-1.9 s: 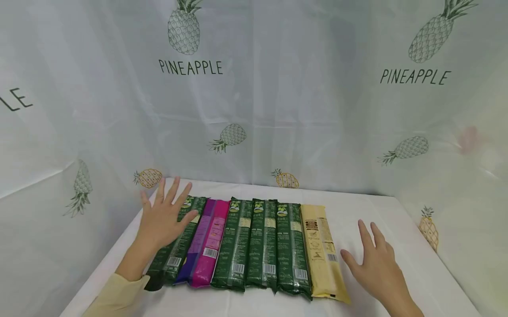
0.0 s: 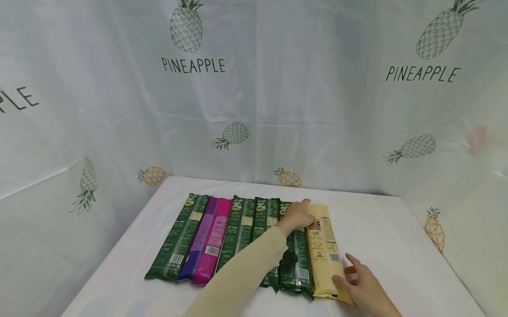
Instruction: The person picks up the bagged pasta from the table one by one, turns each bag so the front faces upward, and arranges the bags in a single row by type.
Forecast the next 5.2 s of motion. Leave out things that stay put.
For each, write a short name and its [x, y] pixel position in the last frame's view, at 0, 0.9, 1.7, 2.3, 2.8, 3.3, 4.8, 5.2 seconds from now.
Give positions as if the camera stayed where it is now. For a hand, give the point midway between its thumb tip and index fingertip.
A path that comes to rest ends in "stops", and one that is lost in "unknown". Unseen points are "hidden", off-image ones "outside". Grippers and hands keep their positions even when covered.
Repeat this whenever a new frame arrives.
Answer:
yellow pasta bag: [325, 251] [327, 250] [317, 237] [296, 231] [293, 234] [294, 235] [298, 229] [293, 228]
left hand: [315, 210] [323, 216] [312, 198] [310, 191] [302, 196] [296, 192] [291, 188] [287, 190]
right hand: [341, 270] [339, 268] [329, 255] [306, 246] [299, 249] [296, 251] [308, 244] [304, 242]

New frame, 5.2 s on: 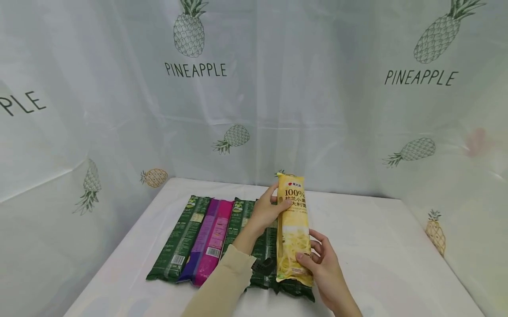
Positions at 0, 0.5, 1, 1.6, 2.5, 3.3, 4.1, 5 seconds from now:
yellow pasta bag: [293, 229] [289, 230] [288, 229] [300, 230] [337, 237] [345, 240] [338, 234] [337, 234]
left hand: [287, 192] [282, 193] [281, 194] [290, 198] [324, 212] [333, 215] [328, 215] [308, 206]
right hand: [304, 244] [300, 244] [302, 247] [314, 248] [353, 255] [360, 255] [356, 248] [347, 245]

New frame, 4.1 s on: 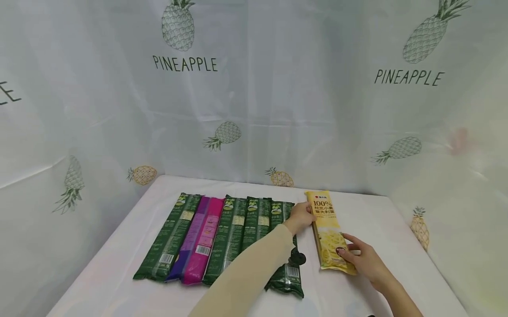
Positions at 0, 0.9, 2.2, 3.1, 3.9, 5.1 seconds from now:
green pasta bag with red label: [286, 248] [286, 248] [286, 246] [291, 242] [270, 225] [269, 226]
left hand: [318, 212] [299, 204] [279, 212] [283, 205] [262, 194] [263, 199]
right hand: [345, 244] [336, 242] [294, 271] [302, 263] [280, 250] [278, 248]

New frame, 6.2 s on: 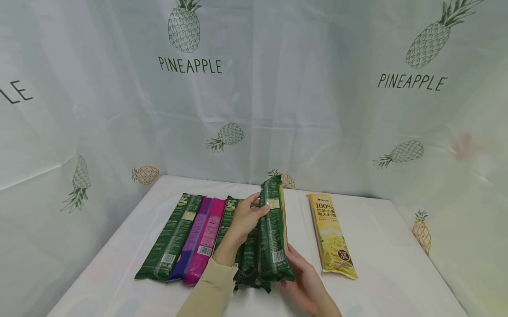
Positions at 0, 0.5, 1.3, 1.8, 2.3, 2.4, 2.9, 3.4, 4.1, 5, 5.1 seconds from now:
green pasta bag with red label: [274, 229] [273, 226] [273, 223] [273, 224] [274, 224] [275, 224] [275, 224] [274, 226] [273, 225] [288, 222] [290, 223]
left hand: [266, 200] [268, 201] [268, 203] [267, 201] [268, 200] [269, 201] [271, 202] [269, 202] [268, 198] [283, 197] [285, 198]
right hand: [284, 247] [279, 247] [284, 242] [284, 247] [283, 247] [283, 247] [284, 245] [286, 244] [284, 246] [302, 242] [304, 243]

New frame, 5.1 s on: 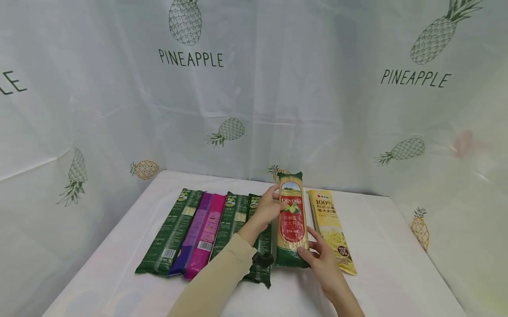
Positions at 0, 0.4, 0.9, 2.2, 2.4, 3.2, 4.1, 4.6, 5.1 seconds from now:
green pasta bag with red label: [291, 219] [300, 224] stops
left hand: [286, 195] [294, 200] [296, 203] [291, 206] [292, 207] [280, 201] [255, 201] [258, 204] [262, 206]
right hand: [305, 239] [313, 243] [316, 245] [312, 243] [312, 243] [303, 243] [266, 256] [274, 256] [274, 259]

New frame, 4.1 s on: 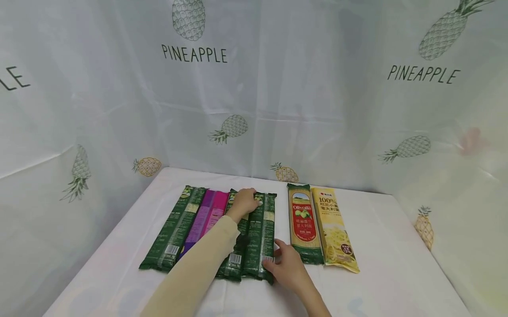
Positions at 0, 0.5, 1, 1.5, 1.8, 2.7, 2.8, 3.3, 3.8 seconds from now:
green pasta bag with red label: [261, 235] [267, 236] [268, 237] [269, 235] [268, 231] [268, 221] [270, 221] [274, 214] [272, 214]
left hand: [259, 199] [262, 202] [265, 204] [264, 202] [263, 198] [262, 195] [262, 195] [267, 191] [271, 191]
right hand: [269, 253] [278, 254] [277, 257] [278, 254] [277, 251] [275, 246] [277, 244] [282, 238] [278, 237]

